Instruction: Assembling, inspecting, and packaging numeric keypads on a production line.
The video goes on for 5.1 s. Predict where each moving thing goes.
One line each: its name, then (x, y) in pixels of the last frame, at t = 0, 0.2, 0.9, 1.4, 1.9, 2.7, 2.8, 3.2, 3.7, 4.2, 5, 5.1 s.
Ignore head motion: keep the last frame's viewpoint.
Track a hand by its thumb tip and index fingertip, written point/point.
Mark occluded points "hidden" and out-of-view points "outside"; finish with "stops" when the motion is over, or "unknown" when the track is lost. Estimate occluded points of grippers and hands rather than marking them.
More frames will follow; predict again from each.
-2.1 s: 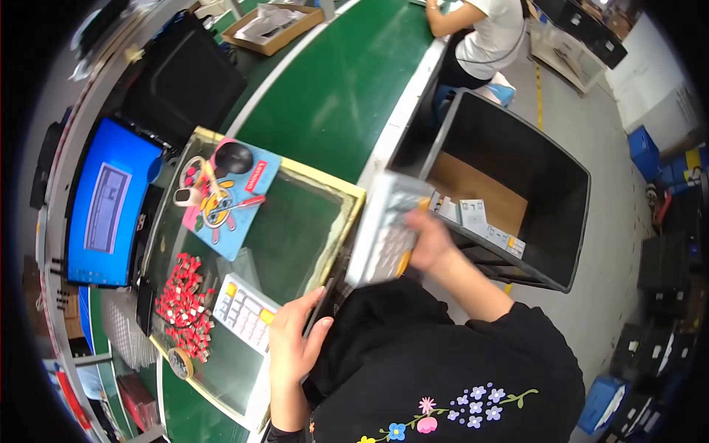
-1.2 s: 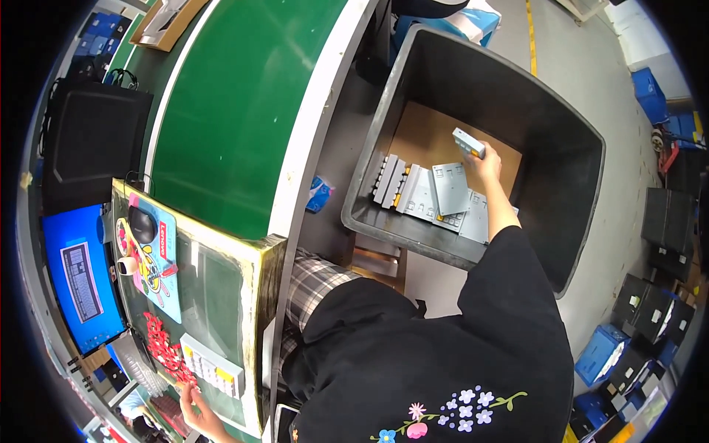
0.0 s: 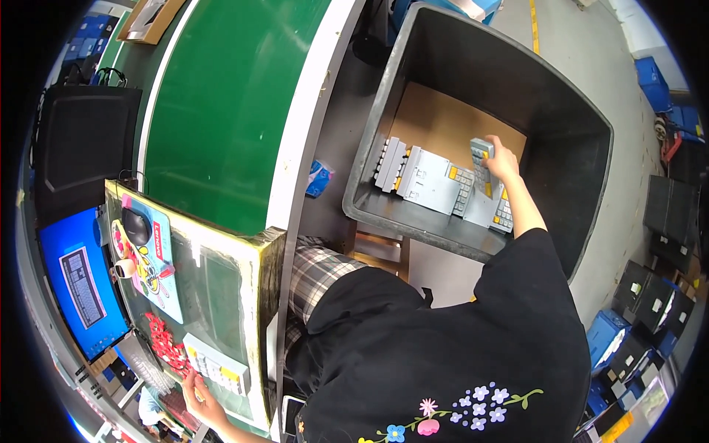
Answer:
gray numeric keypad with yellow keys: (483, 167) (498, 187) (524, 198) (525, 186) (513, 212) (509, 211) (508, 212) (503, 210) (505, 218) (504, 212) (496, 220) (496, 220)
gray numeric keypad with yellow keys: (434, 183) (434, 183) (434, 183) (434, 183) (434, 183) (434, 183) (434, 183) (434, 183) (434, 183) (434, 183) (439, 193) (449, 183)
left hand: (197, 380)/(194, 372) (198, 378)/(194, 369) (194, 372)/(189, 362) (193, 373)/(188, 363) (195, 374)/(189, 365) (212, 401)/(209, 394) (213, 402)/(210, 395) (205, 401)/(201, 394) (203, 405)/(198, 398) (202, 397)/(197, 390) (212, 407)/(206, 400) (214, 416)/(209, 409)
right hand: (486, 164)/(488, 146) (505, 178)/(507, 162) (527, 203)/(529, 186) (531, 204)/(532, 182) (513, 200)/(516, 192) (503, 197)/(506, 188) (503, 196)/(506, 187) (504, 193)/(505, 192) (500, 189)/(502, 187) (502, 199)/(507, 189) (464, 197)/(460, 180) (472, 193)/(470, 178)

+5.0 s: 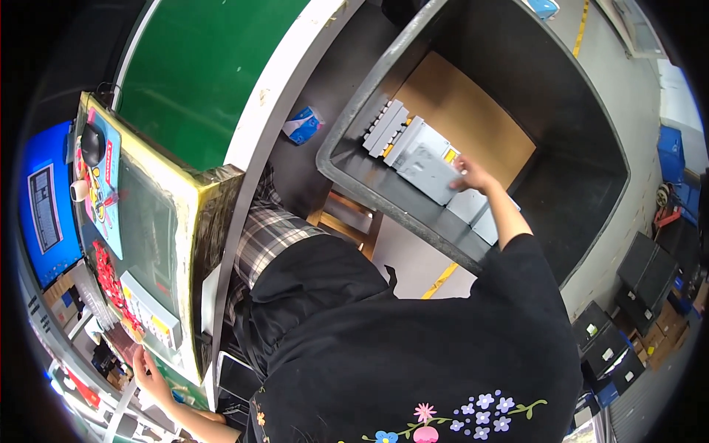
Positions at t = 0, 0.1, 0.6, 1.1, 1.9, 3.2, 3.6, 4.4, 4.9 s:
gray numeric keypad with yellow keys: (432, 173) (448, 165) (460, 186) hidden hidden hidden hidden hidden hidden
left hand: (146, 355)/(142, 346) (148, 365)/(144, 356) (160, 370)/(154, 361) (202, 315)/(162, 308) (201, 315)/(161, 305) (203, 309)/(164, 305) (203, 311)/(164, 306) (160, 319)/(143, 309) (152, 329)/(133, 319)
right hand: (454, 185)/(454, 166) (464, 183)/(466, 168) (463, 171)/(468, 163) (365, 40)/(358, 27) (109, 147)/(88, 138) (205, 356)/(175, 337) (208, 361)/(183, 346) (175, 324)/(135, 299) (173, 337)/(133, 299)

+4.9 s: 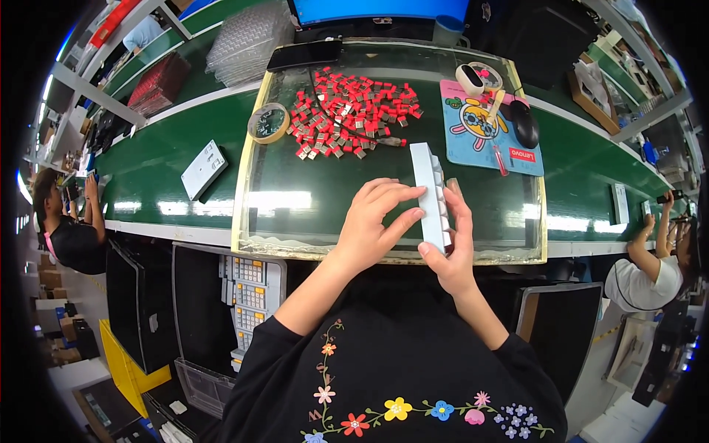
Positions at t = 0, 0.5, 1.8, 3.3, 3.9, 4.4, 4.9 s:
gray numeric keypad with yellow keys: (430, 198) (428, 198) (416, 203) (427, 215) (422, 217) (412, 207) (411, 212)
gray numeric keypad with yellow keys: (204, 171) (204, 171) (204, 171) (204, 171) (175, 159) (363, 157) (363, 157)
left hand: (416, 216)/(420, 187) (414, 215)/(419, 192) (395, 198)/(390, 214) (199, 208)/(201, 210) (178, 182)/(178, 189) (217, 256)/(225, 263) (294, 277)/(289, 272)
right hand: (421, 248)/(444, 190) (418, 248)/(442, 192) (399, 251)/(421, 199) (442, 187)/(452, 176) (440, 194)/(451, 180) (428, 182)/(443, 173) (423, 179)/(434, 171)

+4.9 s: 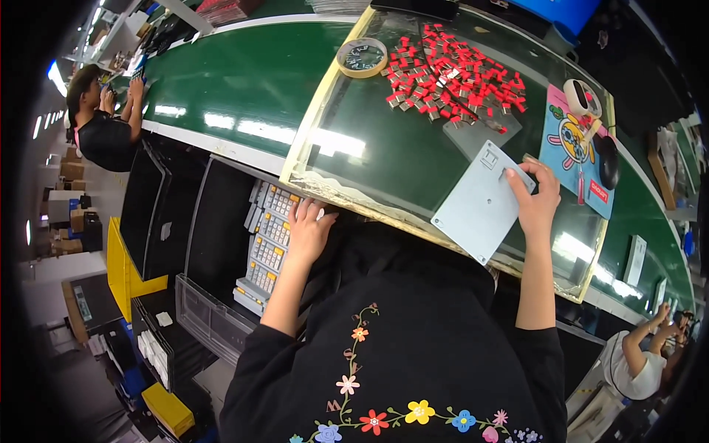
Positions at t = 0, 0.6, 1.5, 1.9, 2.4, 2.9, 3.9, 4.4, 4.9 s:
gray numeric keypad with yellow keys: (484, 202) (480, 199) (474, 195) (473, 199) (472, 200) (479, 200) (511, 196) (525, 186) (560, 200)
gray numeric keypad with yellow keys: hidden hidden hidden hidden hidden hidden (235, 253) (235, 253) (256, 249)
small red USB receiver: (503, 130) (503, 130) (508, 110) (510, 148) hidden hidden hidden (541, 170) hidden
left hand: (335, 223)/(330, 216) (388, 175)/(383, 179) (497, 116)/(494, 114) (498, 147)/(504, 145) (493, 169)/(501, 163) (492, 178)/(497, 173) (527, 197)/(521, 173) (463, 194)/(460, 154) (250, 258)/(249, 257)

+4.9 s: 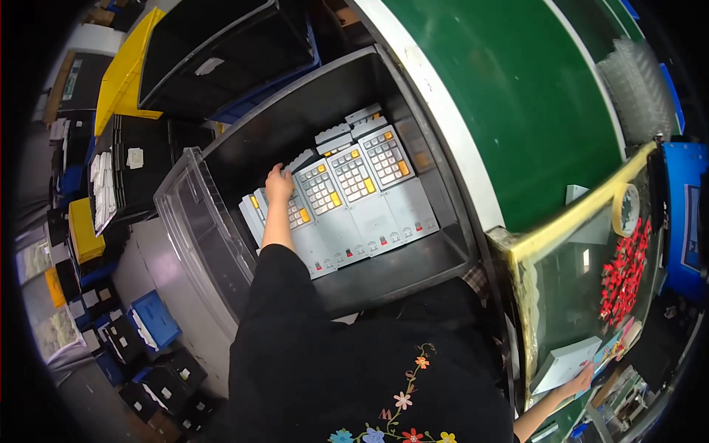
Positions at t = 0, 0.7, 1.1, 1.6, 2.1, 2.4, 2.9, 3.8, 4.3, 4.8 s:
gray numeric keypad with yellow keys: (565, 364) (571, 384) (570, 382) (574, 381) (570, 377) (570, 376) (564, 381) (403, 263) (292, 157) (301, 153)
gray numeric keypad with yellow keys: (297, 163) (299, 164) (298, 162) (304, 162) (300, 163) (303, 166) (312, 160) stops
left hand: (285, 170)/(282, 165) (284, 172)/(284, 166) (309, 159)/(309, 149) (291, 167)/(293, 155) (285, 171)/(288, 153) (293, 174)/(294, 161) (299, 155)/(297, 150) (414, 286)/(444, 256) (279, 167)/(284, 145) (288, 152)/(293, 142)
right hand: (589, 368)/(587, 360) (592, 382)/(588, 379) (590, 381)/(589, 378) (590, 380)/(589, 377) (592, 377)/(588, 374) (591, 378)/(588, 374) (578, 387)/(582, 375) (426, 294)/(437, 261) (526, 337)/(532, 309) (547, 348)/(551, 331)

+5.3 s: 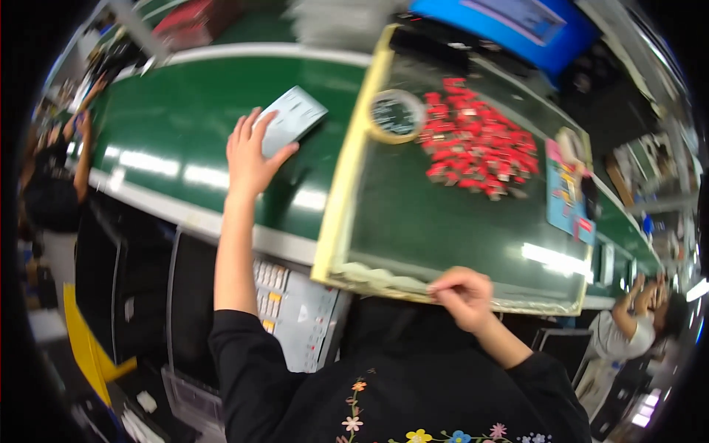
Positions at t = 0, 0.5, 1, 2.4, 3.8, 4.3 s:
gray numeric keypad with yellow keys: (287, 122) (235, 147) (522, 275) (524, 253) stops
small red USB receiver: hidden (532, 169) (525, 182) hidden (532, 229) (531, 230)
left hand: (289, 147)/(273, 114) (185, 152)/(206, 128) (484, 213)/(481, 206) (513, 266)/(529, 221) (513, 264)/(525, 221) unknown
right hand: (438, 292)/(433, 289) (534, 185)/(535, 178) (527, 186)/(531, 184) (527, 238)/(532, 229) stops

